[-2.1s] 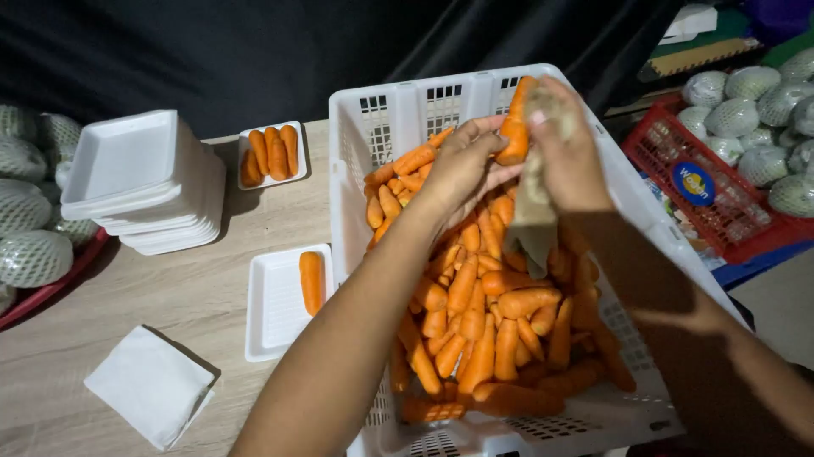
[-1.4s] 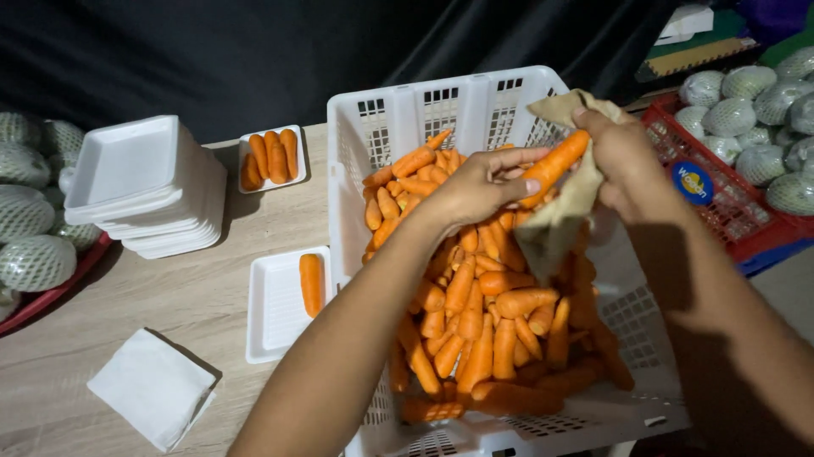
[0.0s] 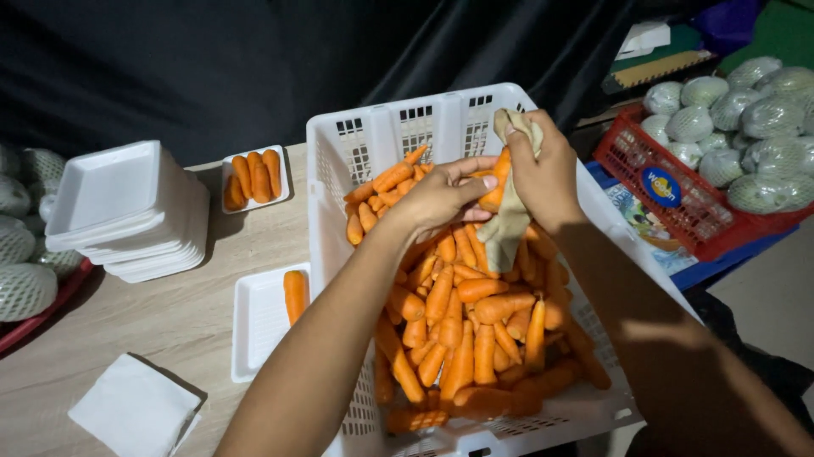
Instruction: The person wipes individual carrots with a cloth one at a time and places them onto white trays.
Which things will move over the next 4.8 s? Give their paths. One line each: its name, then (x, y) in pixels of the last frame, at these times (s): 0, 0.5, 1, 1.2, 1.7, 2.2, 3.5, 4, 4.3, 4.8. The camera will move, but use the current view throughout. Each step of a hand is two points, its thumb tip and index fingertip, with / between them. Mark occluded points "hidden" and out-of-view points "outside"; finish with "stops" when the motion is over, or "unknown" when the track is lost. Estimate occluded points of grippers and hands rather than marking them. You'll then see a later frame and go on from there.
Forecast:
beige cloth: (510, 203) (517, 198) (491, 210) (505, 220) (516, 206) (493, 217) (503, 195) (499, 201) stops
stout orange carrot: (499, 178) (496, 163) (477, 152) (492, 168) (482, 154) (465, 144) (358, 99) (249, 265) (267, 299) (273, 296)
left hand: (494, 183)/(498, 163) (486, 178)/(495, 157) (480, 160)/(478, 144) (496, 178)/(495, 157) (480, 173)/(482, 153) (486, 161)/(475, 139) (381, 91)/(366, 73) (254, 274)/(244, 270) (262, 314)/(262, 308) (276, 308)/(269, 306)
right hand: (514, 129)/(513, 124) (538, 104)/(530, 102) (476, 153)/(495, 96) (502, 142)/(504, 106) (529, 119)/(519, 120) (497, 131)/(488, 136) (516, 118)/(476, 158) (505, 122)/(466, 163) (502, 130)/(465, 168) (501, 129)/(465, 166)

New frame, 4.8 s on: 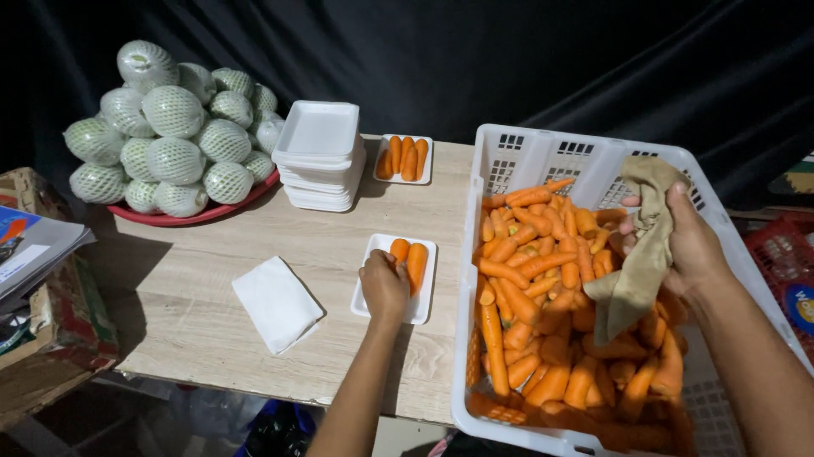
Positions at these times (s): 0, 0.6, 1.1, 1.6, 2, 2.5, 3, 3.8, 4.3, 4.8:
beige cloth: (645, 248) (644, 253) (648, 254) (642, 257) (648, 260) (665, 263) (656, 264) (663, 260) (669, 269) (673, 270)
long tapered orange carrot: hidden hidden hidden (636, 211) (658, 208) (679, 204) (663, 214) (658, 206) (673, 218) (631, 209)
left hand: (395, 266)/(390, 262) (565, 227)/(558, 223) (611, 193)/(586, 161) (640, 222)/(631, 227) (663, 207)/(655, 225) (668, 226)/(660, 241) (668, 220)/(663, 234) (640, 219)/(649, 234) (653, 231)/(660, 245) (610, 208)/(615, 195)
right hand: (678, 181)/(624, 204) (678, 178)/(652, 200) (690, 181)/(683, 185) (670, 183)/(677, 155) (685, 181)/(686, 157) (719, 180)/(735, 156) (676, 193)/(688, 163) (700, 192)/(697, 172) (702, 188)/(698, 174) (666, 195)/(662, 193)

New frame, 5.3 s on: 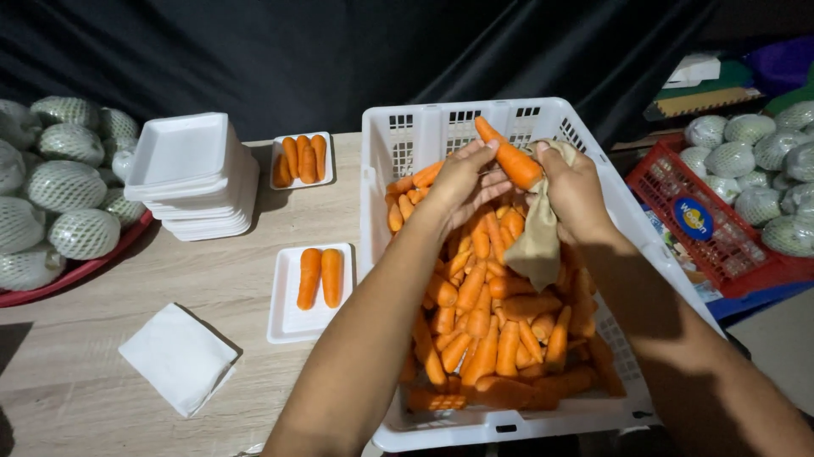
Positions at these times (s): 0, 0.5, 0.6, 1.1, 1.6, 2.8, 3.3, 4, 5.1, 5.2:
beige cloth: (539, 226) (510, 217) (528, 222) (576, 217) (489, 183) (494, 172) (531, 217) (555, 203) (517, 229) (528, 216)
long tapered orange carrot: (510, 155) (502, 150) (513, 166) (560, 201) (482, 143) (490, 148) (515, 189) (558, 176) (488, 131) (495, 137)
left hand: (496, 140)/(499, 139) (488, 151)/(510, 160) (503, 155)/(519, 170) (575, 187)/(573, 189) (485, 145)/(496, 141) (483, 146)/(495, 134) (526, 160)/(533, 164) (563, 169)/(568, 155) (482, 111)/(471, 93) (487, 114)/(482, 98)
right hand: (542, 144)/(531, 151) (493, 178)/(488, 130) (518, 163)/(513, 124) (597, 135)/(590, 136) (475, 191)/(467, 146) (479, 179)/(490, 127) (529, 151)/(523, 128) (593, 134)/(569, 150) (497, 167)/(491, 174) (524, 149)/(510, 145)

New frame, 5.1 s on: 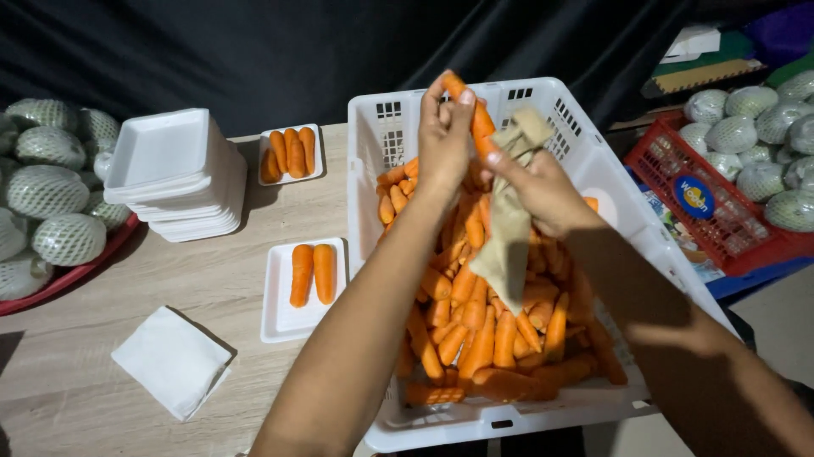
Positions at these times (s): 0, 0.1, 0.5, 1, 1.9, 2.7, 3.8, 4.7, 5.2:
beige cloth: (509, 216) (520, 202) (552, 193) (542, 199) (511, 212) (510, 218) (517, 218) (525, 219) (533, 214)
long tapered orange carrot: (474, 114) (483, 121) (524, 129) (541, 141) (441, 68) (261, 233) (280, 277) (284, 283) (284, 283)
left hand: (467, 93)/(456, 75) (472, 97)/(467, 80) (511, 125)/(507, 104) (535, 167)/(532, 145) (453, 88)/(443, 83) (262, 252)/(270, 250) (283, 291)/(280, 283) (475, 199)/(467, 184) (477, 179)/(465, 167)
right hand: (486, 153)/(480, 160) (513, 132)/(498, 128) (576, 104)/(564, 123) (586, 103)/(533, 126) (479, 162)/(473, 192) (484, 170)/(484, 220) (489, 174)/(502, 219) (497, 152)/(508, 174) (527, 138)/(544, 104)

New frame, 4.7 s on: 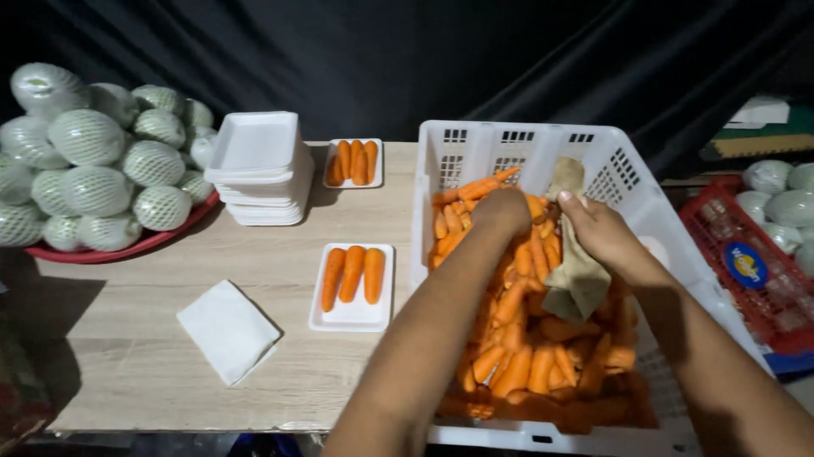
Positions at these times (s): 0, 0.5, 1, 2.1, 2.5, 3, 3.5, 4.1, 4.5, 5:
beige cloth: (572, 254) (583, 249) (562, 253) (574, 245) (585, 254) (592, 259) (585, 264) (597, 258) (583, 251) (585, 247)
short orange carrot: hidden (527, 198) (552, 169) (569, 179) (583, 201) (575, 220) (567, 214) (575, 212) (577, 178) (585, 186)
left hand: (523, 229)/(516, 213) (529, 210)/(517, 197) (556, 168)/(544, 165) (571, 186)/(563, 177) (584, 217)/(586, 195) (575, 235)/(577, 218) (566, 224)/(576, 206) (580, 222)/(594, 198) (582, 172)/(584, 166) (592, 188)/(596, 181)
right hand: (555, 187)/(560, 210) (588, 178)/(607, 150) (554, 191)/(561, 163) (580, 177)/(587, 153) (611, 176)/(600, 185) (595, 186)/(589, 199) (585, 195)/(580, 204) (593, 190)/(585, 203) (598, 170)/(592, 163) (603, 169)/(595, 164)

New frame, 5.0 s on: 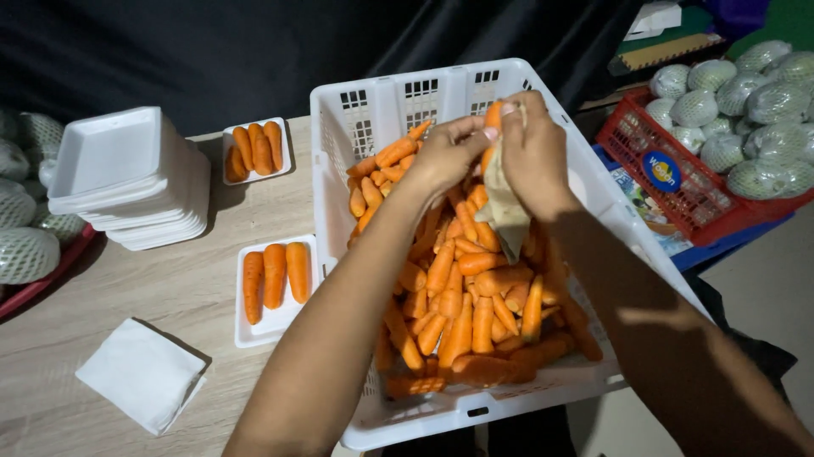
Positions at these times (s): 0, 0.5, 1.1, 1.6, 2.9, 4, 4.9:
beige cloth: (502, 197) (521, 192) (502, 200) (501, 195) (509, 188) (502, 188) (481, 201)
short orange carrot: (491, 131) (503, 149) (491, 123) (488, 136) (483, 124) (482, 119) (467, 127)
left hand: (499, 132)/(503, 123) (512, 146)/(511, 120) (493, 125)/(493, 115) (504, 137)/(494, 120) (500, 123)/(484, 98) (494, 123)/(484, 94) (454, 93)/(473, 121)
right hand: (503, 109)/(496, 104) (514, 99)/(507, 117) (505, 106)/(488, 113) (505, 108)/(482, 131) (525, 97)/(516, 115) (518, 104)/(503, 118) (481, 129)/(486, 127)

